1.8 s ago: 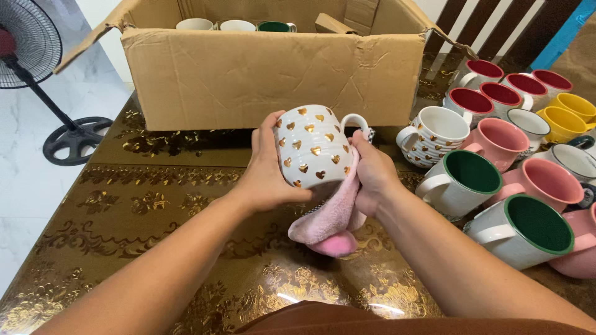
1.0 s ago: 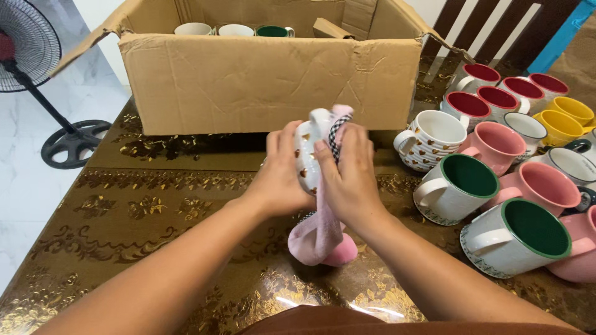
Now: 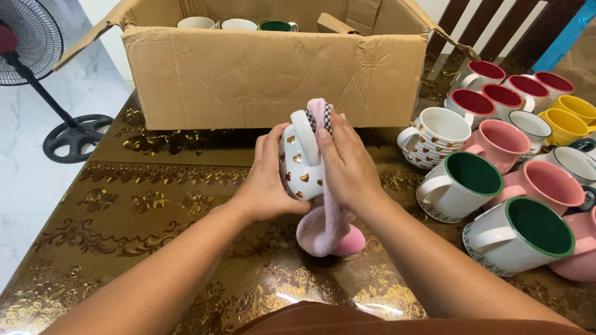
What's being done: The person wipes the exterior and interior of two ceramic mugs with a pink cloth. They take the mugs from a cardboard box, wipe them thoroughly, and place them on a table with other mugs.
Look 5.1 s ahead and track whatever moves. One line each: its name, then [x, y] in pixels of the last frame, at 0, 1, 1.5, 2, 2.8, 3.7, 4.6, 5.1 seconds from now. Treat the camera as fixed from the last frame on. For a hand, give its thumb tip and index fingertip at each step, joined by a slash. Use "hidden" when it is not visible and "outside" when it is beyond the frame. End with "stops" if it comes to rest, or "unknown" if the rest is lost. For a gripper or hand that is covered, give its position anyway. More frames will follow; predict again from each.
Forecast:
white mug with gold hearts: [302, 162] [317, 162] [321, 172] [309, 163] [294, 165] [290, 159] stops
pink cloth with checkered trim: [329, 216] [337, 215] [335, 230] [330, 220] [325, 214] [323, 217] [318, 210] [319, 221]
left hand: [308, 203]/[285, 123] [305, 209]/[290, 122] [323, 174]/[320, 154] [275, 124]/[289, 142] [262, 136]/[286, 156] [262, 131]/[283, 144] [249, 129]/[273, 143] [252, 137]/[279, 147]
right hand: [323, 134]/[328, 110] [348, 130]/[321, 140] [351, 159]/[318, 160] [340, 132]/[342, 118] [311, 142]/[330, 112] [300, 153]/[301, 123] [307, 126]/[324, 102] [276, 163]/[285, 130]

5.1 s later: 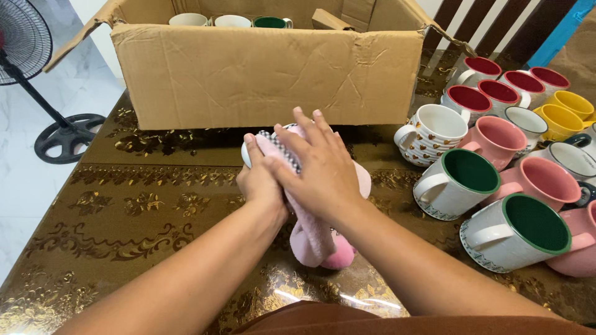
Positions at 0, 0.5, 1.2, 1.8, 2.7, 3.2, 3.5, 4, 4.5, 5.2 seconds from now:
white mug with gold hearts: [284, 160] [289, 163] [305, 161] [295, 169] [281, 161] [284, 171] [281, 165] [276, 167] [280, 169] [285, 172]
pink cloth with checkered trim: [315, 221] [319, 204] [331, 206] [327, 211] [321, 240] [328, 226] [328, 244] [327, 244] [330, 238] [329, 224]
left hand: [246, 137]/[273, 146] [245, 138]/[270, 153] [251, 130]/[280, 147] [266, 147]/[288, 148] [259, 156]/[290, 150] [268, 160]/[300, 153] [256, 157]/[288, 149] [258, 160]/[289, 155] [262, 165]/[292, 159] [261, 163]/[294, 162]
right hand: [270, 164]/[280, 130] [309, 126]/[314, 119] [341, 130]/[309, 141] [329, 129]/[308, 145] [289, 186]/[287, 151] [295, 158]/[291, 142] [293, 182]/[285, 164] [280, 178]/[277, 165] [284, 166]/[279, 151] [311, 135]/[308, 123]

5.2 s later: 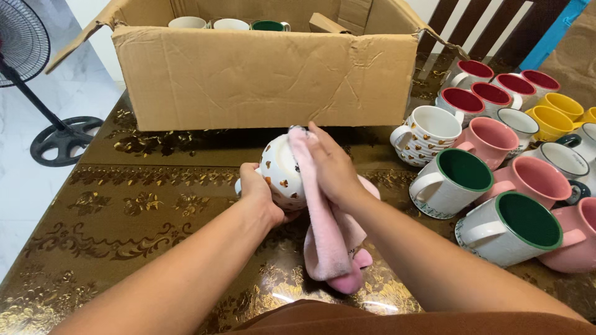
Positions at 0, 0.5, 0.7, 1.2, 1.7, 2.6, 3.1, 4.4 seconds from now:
white mug with gold hearts: [285, 171] [302, 158] [306, 158] [307, 165] [317, 160] [304, 154] [276, 153] [279, 149]
pink cloth with checkered trim: [329, 221] [338, 222] [336, 221] [339, 227] [338, 229] [343, 222] [325, 214] [314, 167]
left hand: [261, 162]/[294, 161] [264, 153]/[293, 150] [264, 141]/[287, 140] [287, 139]/[274, 135] [327, 174]/[286, 146] [263, 140]/[291, 138] [234, 122]/[284, 140] [235, 134]/[290, 136]
right hand: [311, 135]/[308, 122] [333, 127]/[304, 134] [329, 130]/[299, 133] [343, 141]/[304, 143] [352, 148]/[313, 147] [340, 133]/[346, 135] [304, 164]/[301, 145] [323, 108]/[335, 97]

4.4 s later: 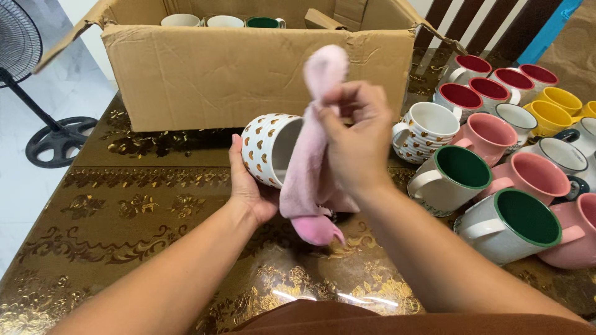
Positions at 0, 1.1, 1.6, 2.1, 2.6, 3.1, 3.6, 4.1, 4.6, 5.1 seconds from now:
white mug with gold hearts: [275, 149] [290, 153] [292, 142] [278, 155] [276, 158] [284, 167] [287, 170] [294, 148] [290, 157] [293, 159]
pink cloth with checkered trim: [310, 167] [294, 226] [300, 204] [288, 218] [334, 214] [333, 231] [332, 241] [311, 209] [300, 224] [313, 230]
left hand: [229, 134]/[286, 135] [238, 132]/[290, 142] [254, 146]/[296, 155] [236, 138]/[276, 143] [235, 132]/[281, 144] [247, 136]/[286, 151] [254, 133]/[295, 160] [261, 138]/[290, 146] [245, 135]/[282, 140] [250, 138]/[291, 155]
right hand: [318, 106]/[330, 95] [291, 202]/[292, 185] [283, 161]/[287, 149] [292, 194]/[287, 163] [317, 187]/[293, 174] [287, 218]/[258, 180] [313, 212]/[295, 199] [285, 173]/[281, 151] [280, 202]/[268, 173] [303, 206]/[302, 191]

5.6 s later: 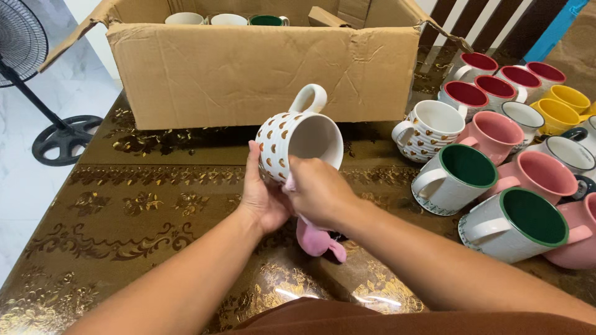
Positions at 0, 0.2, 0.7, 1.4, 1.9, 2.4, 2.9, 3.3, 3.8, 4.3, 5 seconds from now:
white mug with gold hearts: [297, 148] [292, 151] [289, 152] [295, 165] [292, 158] [289, 156] [292, 164] [278, 158] [277, 156] [281, 163] [283, 160]
pink cloth with checkered trim: [315, 233] [316, 237] [308, 235] [316, 239] [311, 229] [308, 233] [317, 239] [339, 211] [335, 176] [345, 182] [328, 204]
left hand: [248, 146]/[296, 153] [235, 145]/[296, 144] [235, 139]/[290, 139] [246, 138]/[296, 148] [239, 143]/[293, 156] [243, 139]/[287, 144] [249, 142]/[288, 148] [231, 138]/[279, 145] [234, 133]/[286, 146] [243, 140]/[289, 152] [246, 143]/[275, 146]
right hand: [293, 195]/[293, 174] [275, 185]/[283, 161] [271, 186]/[270, 159] [314, 211]/[307, 194] [288, 192]/[282, 174] [278, 195]/[272, 165] [314, 217]/[310, 199] [339, 189]/[315, 170] [324, 192]/[287, 154] [319, 220]/[304, 191] [343, 203]/[301, 164]

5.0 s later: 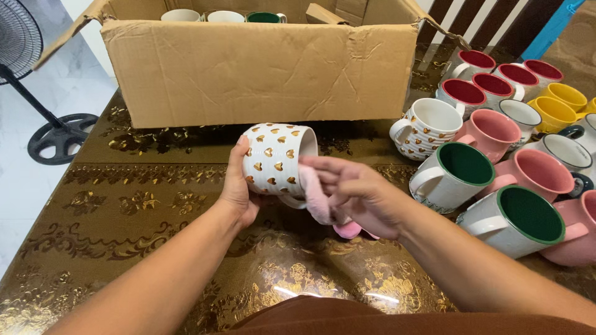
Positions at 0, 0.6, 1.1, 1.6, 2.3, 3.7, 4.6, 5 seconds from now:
white mug with gold hearts: [278, 159] [265, 164] [270, 162] [269, 158] [347, 164] [409, 144] [415, 142] [421, 143]
pink cloth with checkered trim: [324, 203] [302, 204] [305, 213] [309, 228] [319, 253] stops
left hand: [241, 142]/[270, 145] [269, 165]/[257, 154] [278, 163]/[261, 157] [266, 149]/[239, 142] [343, 215]/[350, 138] [370, 134]/[361, 146] [375, 141]/[366, 149] [348, 154]/[332, 142]
right hand: [339, 202]/[297, 163] [270, 178]/[263, 137] [297, 151]/[300, 128] [310, 203]/[319, 166] [398, 147]/[348, 157] [449, 187]/[463, 148] [439, 198]/[452, 154] [384, 193]/[394, 148]

